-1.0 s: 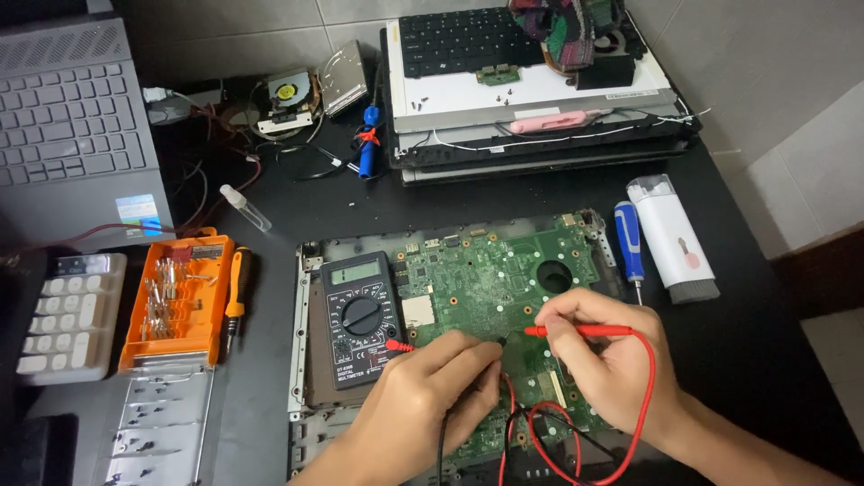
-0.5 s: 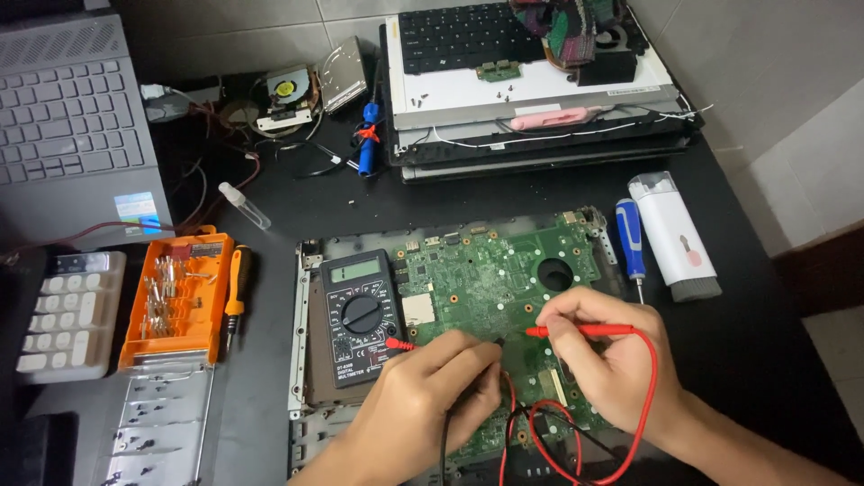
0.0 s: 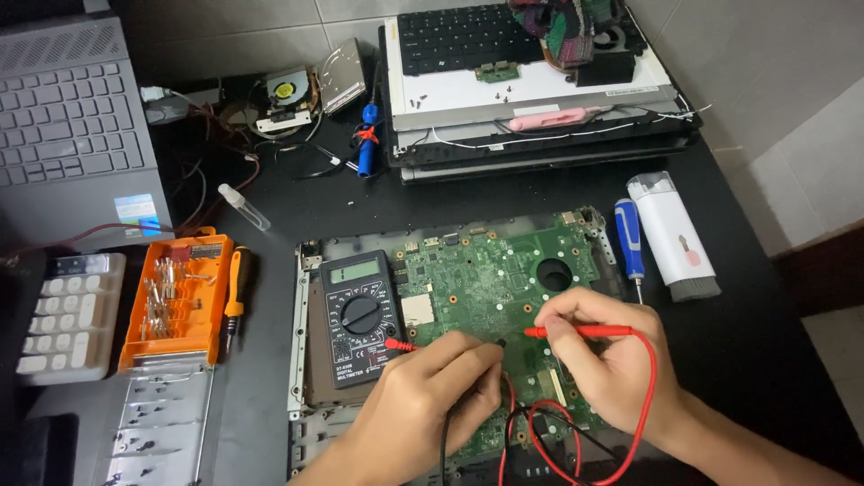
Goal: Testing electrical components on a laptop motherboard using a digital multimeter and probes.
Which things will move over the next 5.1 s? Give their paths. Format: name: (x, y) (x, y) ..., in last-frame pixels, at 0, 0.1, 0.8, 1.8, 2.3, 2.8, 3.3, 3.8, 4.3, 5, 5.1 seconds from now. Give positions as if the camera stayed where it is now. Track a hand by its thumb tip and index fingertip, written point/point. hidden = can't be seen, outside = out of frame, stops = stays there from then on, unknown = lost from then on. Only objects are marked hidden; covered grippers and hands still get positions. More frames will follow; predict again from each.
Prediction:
black multimeter probe: (478, 374) (478, 373) (477, 375) (476, 378) (480, 384) (474, 409) (475, 421) (475, 413) (480, 397) (482, 406) (482, 404)
left hand: (494, 369)/(503, 355) (493, 368)/(502, 355) (494, 369)/(502, 353) (493, 368)/(501, 355) (497, 376)/(500, 366) (502, 394)/(499, 388) (509, 414)/(513, 392) (500, 399)/(510, 382) (507, 394)/(513, 372) stops
right hand: (551, 318)/(539, 332) (551, 320)/(538, 334) (547, 323)/(536, 334) (543, 325)/(533, 334) (545, 312)/(533, 335) (545, 306)/(542, 351) stops

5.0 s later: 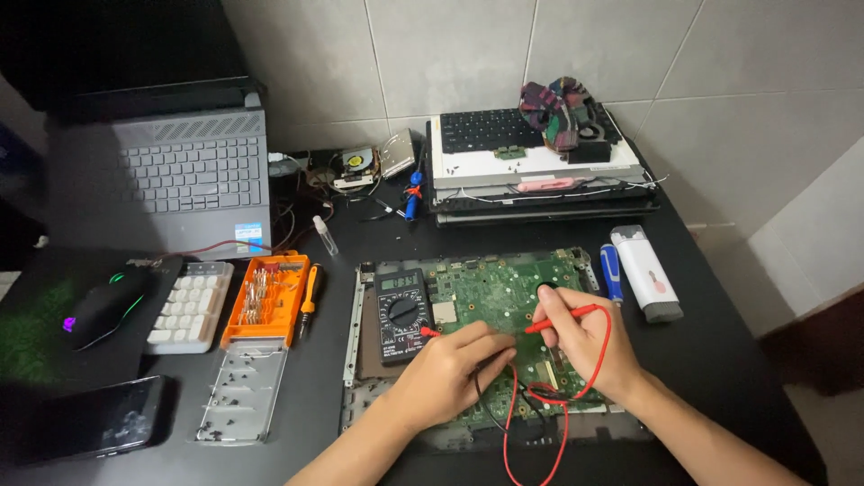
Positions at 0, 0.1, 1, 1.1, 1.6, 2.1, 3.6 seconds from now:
black multimeter probe: (489, 360) (489, 359) (486, 360) (486, 359) (486, 360) (485, 359) (481, 329)
left hand: (509, 354)/(515, 342) (509, 354)/(513, 342) (507, 354)/(513, 343) (508, 354)/(514, 343) (507, 354)/(513, 341) (506, 353)/(515, 340) (500, 331)/(505, 333)

